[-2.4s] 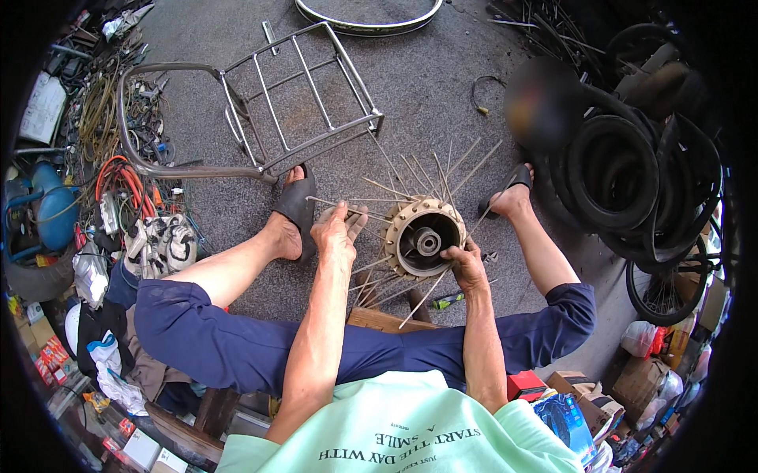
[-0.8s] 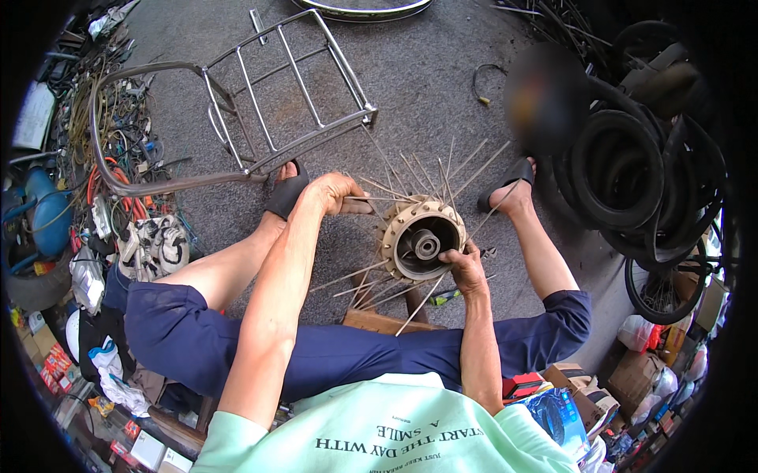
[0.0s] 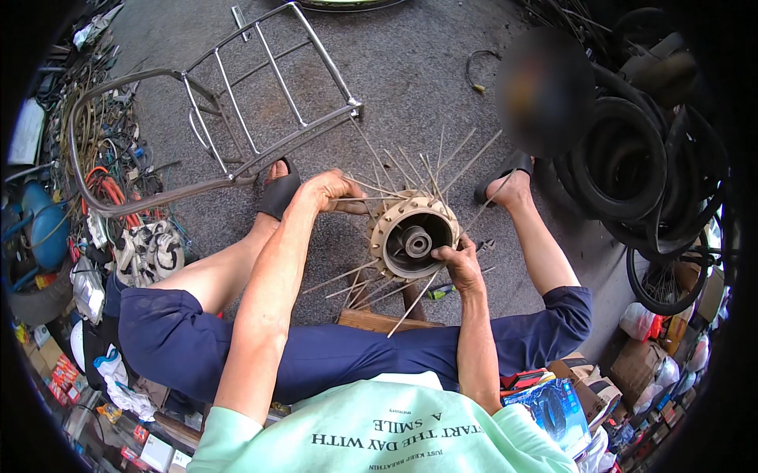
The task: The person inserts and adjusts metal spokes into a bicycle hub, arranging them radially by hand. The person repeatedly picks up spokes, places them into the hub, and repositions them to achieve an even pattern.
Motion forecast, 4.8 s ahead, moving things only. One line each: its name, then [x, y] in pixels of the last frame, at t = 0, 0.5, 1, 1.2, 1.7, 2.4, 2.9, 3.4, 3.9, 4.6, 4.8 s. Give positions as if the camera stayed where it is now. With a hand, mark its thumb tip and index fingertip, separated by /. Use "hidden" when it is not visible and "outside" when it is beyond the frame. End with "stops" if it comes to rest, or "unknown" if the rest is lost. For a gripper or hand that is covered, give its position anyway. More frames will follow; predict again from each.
left hand: [365, 194]/[360, 184] [367, 197]/[366, 198] [368, 200]/[368, 202] [367, 198]/[367, 201] [367, 195]/[369, 202] [356, 179]/[363, 191] [335, 206]/[333, 203] [369, 233]/[375, 233] [379, 223]/[378, 225] [384, 216]/[385, 201] [387, 212]/[390, 198]
right hand: [436, 254]/[439, 223] [438, 254]/[439, 224] [438, 246]/[441, 225] [452, 250]/[461, 238] [394, 274]/[382, 252] [404, 267]/[402, 254] [412, 247]/[416, 243] [354, 259]/[360, 255] [367, 147]/[375, 145] [410, 179]/[418, 184] [397, 176]/[404, 178]

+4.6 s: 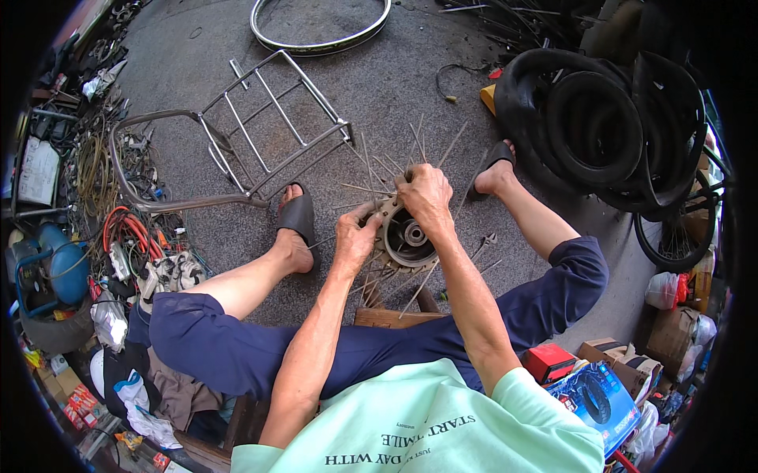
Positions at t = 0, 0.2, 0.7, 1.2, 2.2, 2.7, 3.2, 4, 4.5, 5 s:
metal wheel hub with spokes: [409, 231] [408, 231] [415, 230] [415, 230] [411, 231] [409, 230] [412, 231] [406, 209] stops
left hand: [382, 215]/[382, 203] [384, 210]/[386, 199] [398, 200]/[399, 196] [396, 201]/[398, 199] [391, 200]/[389, 200] [389, 200]/[387, 199] [390, 200]/[388, 199] [382, 174]/[377, 177] [385, 174]/[380, 177] [387, 169]/[381, 171]
right hand: [399, 178]/[408, 183] [388, 177]/[395, 180] [442, 161]/[440, 165] [435, 160]/[441, 163] [478, 190]/[481, 195] [462, 226]/[457, 234] [430, 263]/[424, 278] [451, 265]/[452, 262] [408, 267]/[413, 275] [408, 255]/[409, 257]

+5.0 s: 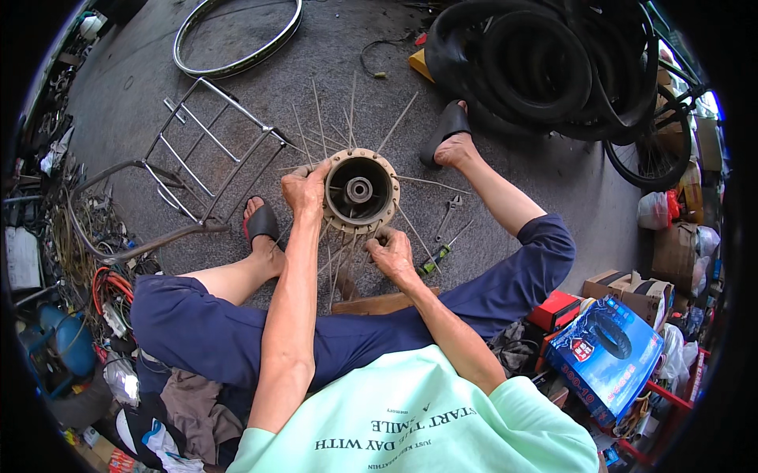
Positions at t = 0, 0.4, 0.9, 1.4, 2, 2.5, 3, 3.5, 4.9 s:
metal wheel hub with spokes: [359, 192] [349, 162] [357, 176] [362, 193] [360, 185] [360, 184] [335, 195] [330, 196] [334, 190]
left hand: [324, 161]/[321, 166] [311, 148]/[300, 156] [317, 165]/[317, 169] [318, 175]/[319, 188] [346, 228]/[327, 211] [317, 228]/[315, 221] [359, 228]/[344, 238] [373, 232]/[360, 241] [315, 200]/[290, 205]
right hand: [369, 240]/[371, 241] [389, 194]/[386, 190] [390, 200]/[387, 205] [378, 193]/[379, 194] [384, 176]/[393, 183] [384, 175]/[394, 185] [356, 183]/[374, 188] [347, 182]/[367, 181] [356, 173]/[367, 162]

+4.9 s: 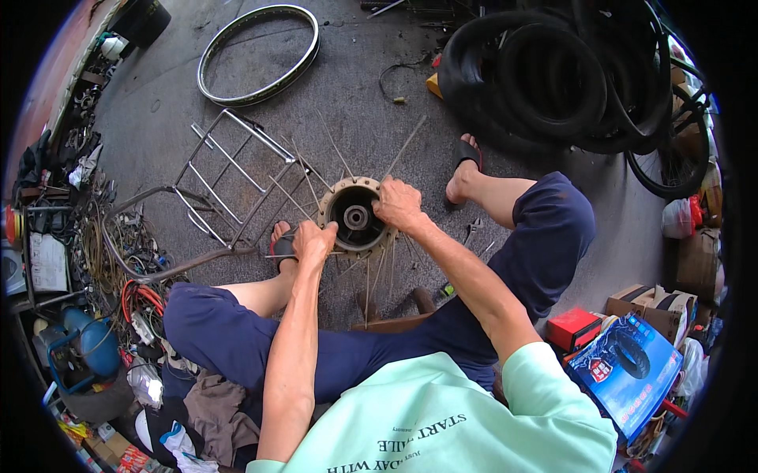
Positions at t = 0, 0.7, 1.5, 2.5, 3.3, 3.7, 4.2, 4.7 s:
metal wheel hub with spokes: [356, 216] [361, 150] [325, 138] [320, 141] [267, 149] [270, 147] [275, 144] [269, 147]
left hand: [338, 226]/[315, 229] [319, 154]/[313, 136] [277, 133]/[275, 122] [277, 141]/[270, 130] [232, 156]/[224, 165] [233, 157]/[223, 164] [234, 158]/[226, 165] [234, 161]/[226, 170]
right hand: [377, 200]/[388, 189] [390, 131]/[408, 140] [354, 125]/[359, 124] [346, 114]/[357, 112] [267, 116]/[281, 110] [304, 98]/[321, 109] [333, 182]/[335, 176] [295, 208]/[305, 216]

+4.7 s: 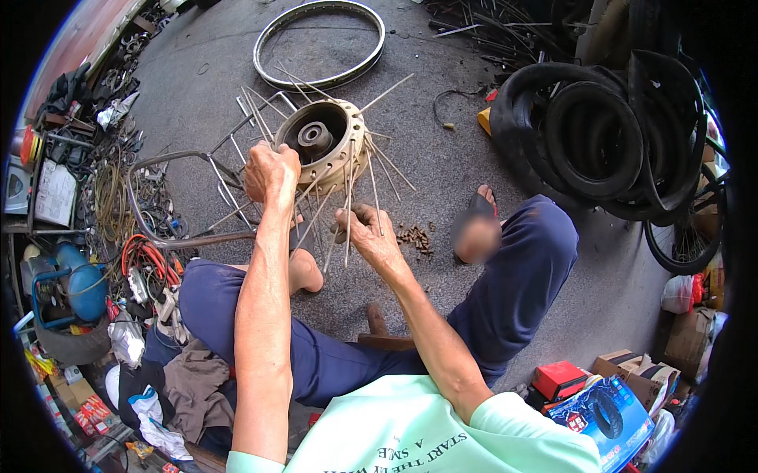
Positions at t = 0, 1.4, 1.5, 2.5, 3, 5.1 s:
right hand: [339, 211]/[342, 219] [373, 233]/[362, 231] [373, 232]/[362, 231] [382, 235]/[373, 237] [343, 202]/[348, 188] [341, 235]/[352, 232]

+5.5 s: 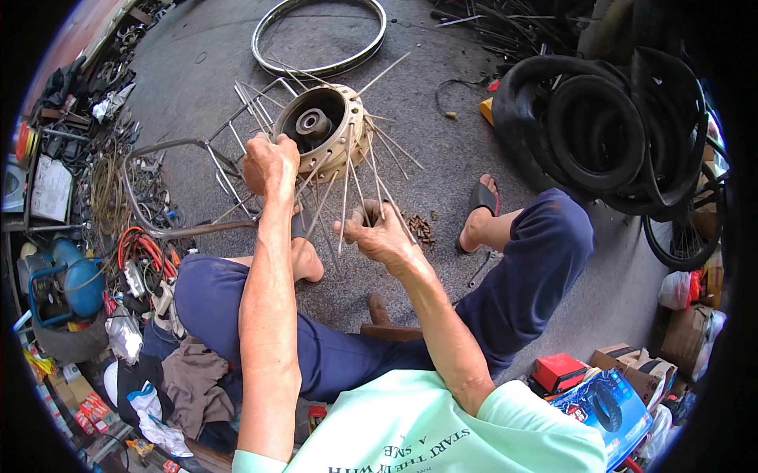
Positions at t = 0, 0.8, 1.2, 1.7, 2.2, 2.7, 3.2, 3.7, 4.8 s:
right hand: [332, 224]/[354, 230] [323, 191]/[326, 179] [321, 191]/[321, 182] [354, 202]/[361, 191] [376, 155]/[390, 154] [392, 156]/[383, 157] [398, 198]/[404, 174] [396, 204]/[402, 189] [394, 197]/[395, 198]

